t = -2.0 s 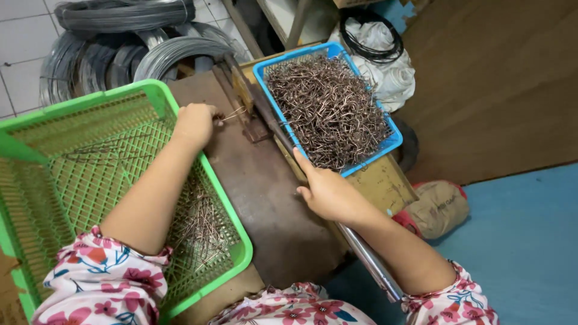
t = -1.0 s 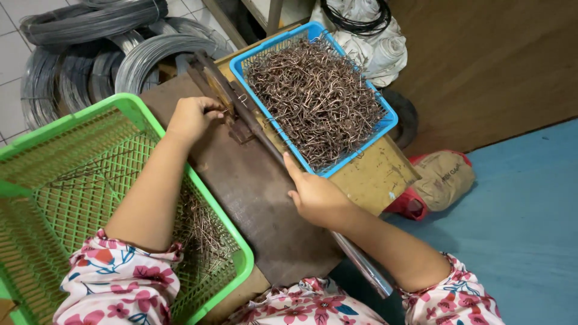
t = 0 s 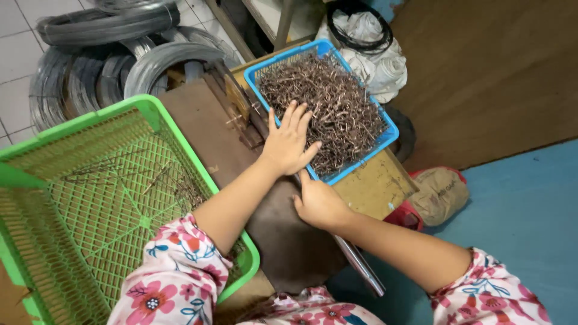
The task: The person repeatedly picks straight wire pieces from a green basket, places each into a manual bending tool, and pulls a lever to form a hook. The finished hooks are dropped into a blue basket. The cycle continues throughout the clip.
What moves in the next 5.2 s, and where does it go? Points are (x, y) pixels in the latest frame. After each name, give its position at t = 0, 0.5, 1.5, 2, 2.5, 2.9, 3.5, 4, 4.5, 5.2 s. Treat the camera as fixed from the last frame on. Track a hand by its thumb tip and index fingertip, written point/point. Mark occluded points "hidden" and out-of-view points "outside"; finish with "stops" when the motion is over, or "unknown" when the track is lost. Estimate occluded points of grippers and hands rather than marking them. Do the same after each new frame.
long steel bending lever: (298, 178) (293, 176) (296, 177) (296, 174) (304, 182) (296, 176) (292, 179) (288, 185) (291, 176) (295, 176)
copper-colored wire piece: (234, 120) hidden hidden (240, 119) (243, 136) (250, 167) hidden hidden hidden hidden
left hand: (319, 144)/(309, 115) (317, 147)/(311, 107) (317, 147)/(308, 112) (238, 118)/(236, 115) (236, 138)/(234, 133) (247, 160)/(235, 160) (275, 137)/(262, 135) (208, 232)/(170, 205) (220, 232)/(196, 203) (205, 220)/(200, 210)
right hand: (294, 198)/(303, 174) (296, 195)/(300, 172) (298, 196)/(300, 174) (299, 196)/(293, 161) (300, 195)/(289, 158) (300, 204)/(296, 166) (296, 208)/(291, 171) (291, 210)/(290, 173) (292, 197)/(290, 164) (292, 195)/(291, 165)

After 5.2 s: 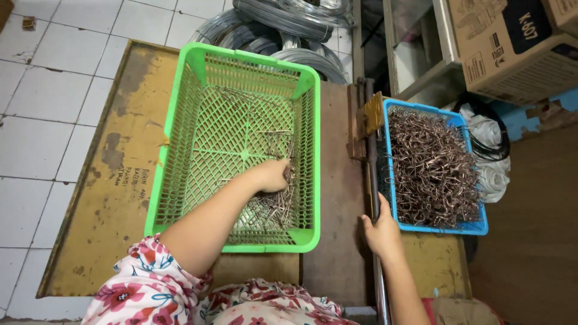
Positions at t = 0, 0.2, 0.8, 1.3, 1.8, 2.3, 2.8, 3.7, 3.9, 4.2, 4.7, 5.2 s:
long steel bending lever: (375, 203) (373, 204) (373, 205) (375, 207) (374, 203) (374, 204) (373, 205) (371, 203) (375, 204) (384, 208) (394, 210) (393, 204)
copper-colored wire piece: hidden hidden hidden hidden hidden hidden (291, 151) (299, 142) (322, 148) (349, 137) (356, 131) (368, 131)
left hand: (285, 185)/(284, 175) (286, 179)/(285, 171) (280, 161)/(286, 155) (268, 155)/(265, 134) (281, 171)/(280, 151) (256, 193)/(264, 185) (287, 137)/(287, 127) (291, 161)/(289, 150) (303, 165)/(307, 155) (329, 143)/(333, 139) (342, 133)/(344, 130) (353, 133)/(358, 131)
right hand: (363, 216)/(377, 193) (363, 216)/(376, 194) (362, 216)/(375, 194) (363, 218)/(376, 195) (363, 218)/(375, 195) (362, 218)/(375, 196) (361, 218)/(375, 196) (362, 222)/(377, 188) (365, 226)/(379, 191) (376, 227)/(388, 191) (385, 225)/(399, 193) (383, 222)/(396, 190)

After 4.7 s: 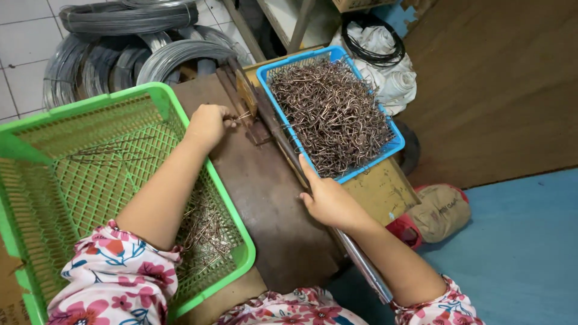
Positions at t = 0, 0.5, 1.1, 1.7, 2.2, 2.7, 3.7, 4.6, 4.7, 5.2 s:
long steel bending lever: (307, 179) (301, 175) (301, 176) (303, 176) (302, 173) (302, 172) (294, 174) (298, 179) (297, 179) (294, 182)
left hand: (231, 124)/(232, 120) (241, 118)/(244, 113) (301, 126)/(291, 106) (336, 146)/(323, 108) (337, 148)/(327, 108) (336, 149)/(329, 111) (241, 114)/(236, 110) (262, 113)/(259, 118) (225, 64)/(201, 32) (176, 189)/(126, 158)
right hand: (306, 199)/(304, 159) (301, 199)/(298, 160) (302, 196)/(302, 165) (300, 202)/(307, 169) (299, 196)/(308, 173) (304, 196)/(309, 175) (297, 198)/(294, 163) (301, 204)/(299, 167) (302, 203)/(302, 165) (297, 205)/(296, 170)

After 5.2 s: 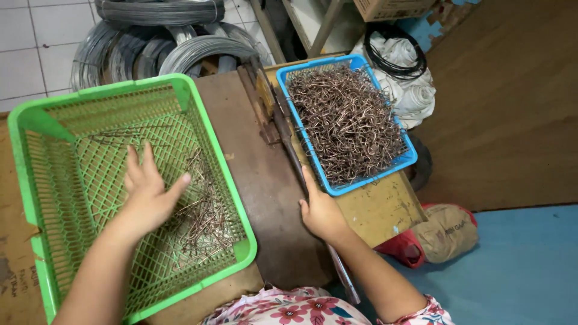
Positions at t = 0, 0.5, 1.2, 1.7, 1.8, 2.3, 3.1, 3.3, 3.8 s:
long steel bending lever: (302, 181) (303, 178) (304, 165) (305, 164) (306, 165) (307, 169) (306, 170) stops
copper-colored wire piece: hidden hidden hidden hidden hidden (177, 180) (198, 176) (194, 178) (187, 167)
left hand: (189, 174)/(145, 140) (205, 202)/(175, 180) (215, 222)/(207, 187) (202, 211)/(200, 193) (197, 201)/(199, 191) (183, 185)/(187, 172) (187, 179)/(199, 173) (198, 188)/(198, 176) (192, 177)/(187, 162)
right hand: (303, 204)/(305, 169) (304, 201)/(307, 165) (310, 193)/(311, 157) (310, 191)/(312, 156) (309, 191)/(310, 158) (306, 191)/(308, 157) (305, 192)/(304, 157) (304, 192)/(303, 156) (303, 196)/(304, 158)

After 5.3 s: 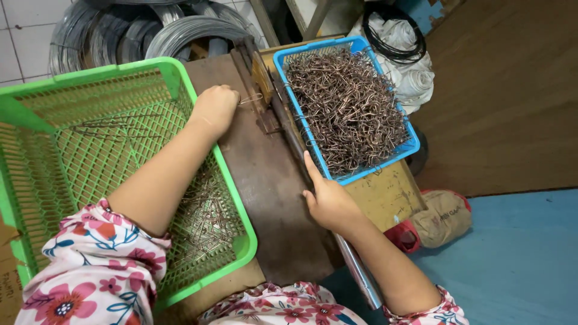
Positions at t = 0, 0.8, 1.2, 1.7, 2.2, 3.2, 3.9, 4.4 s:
copper-colored wire piece: (251, 99) (256, 97) (262, 95) (262, 96) (257, 103) hidden hidden hidden
left hand: (225, 101)/(228, 104) (239, 97)/(243, 103) (251, 98)/(248, 102) (246, 96)/(248, 95) (338, 150)/(336, 118) (340, 151)/(345, 114) (280, 120)/(268, 96) (244, 98)/(247, 102)
right hand: (307, 196)/(305, 154) (308, 196)/(306, 154) (308, 196)/(306, 153) (307, 195)/(307, 154) (298, 193)/(311, 181) (302, 189)/(309, 185) (297, 200)/(302, 164) (303, 196)/(303, 154)

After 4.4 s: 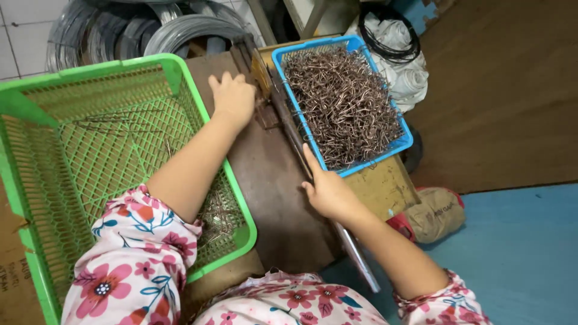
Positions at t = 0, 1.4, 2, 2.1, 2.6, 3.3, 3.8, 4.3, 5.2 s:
long steel bending lever: (309, 166) (297, 163) (304, 161) (300, 160) (300, 162) (303, 164) (305, 165) (303, 164) (304, 169)
copper-colored wire piece: hidden hidden hidden hidden hidden (164, 170) (167, 165) (173, 166) (206, 140)
left hand: (246, 94)/(249, 98) (257, 94)/(211, 44) (211, 204)/(166, 166) (205, 205)/(168, 167) (185, 189)/(176, 171) (178, 171)/(169, 164) (157, 157)/(171, 161) (182, 169)/(178, 161) (200, 166)/(200, 155)

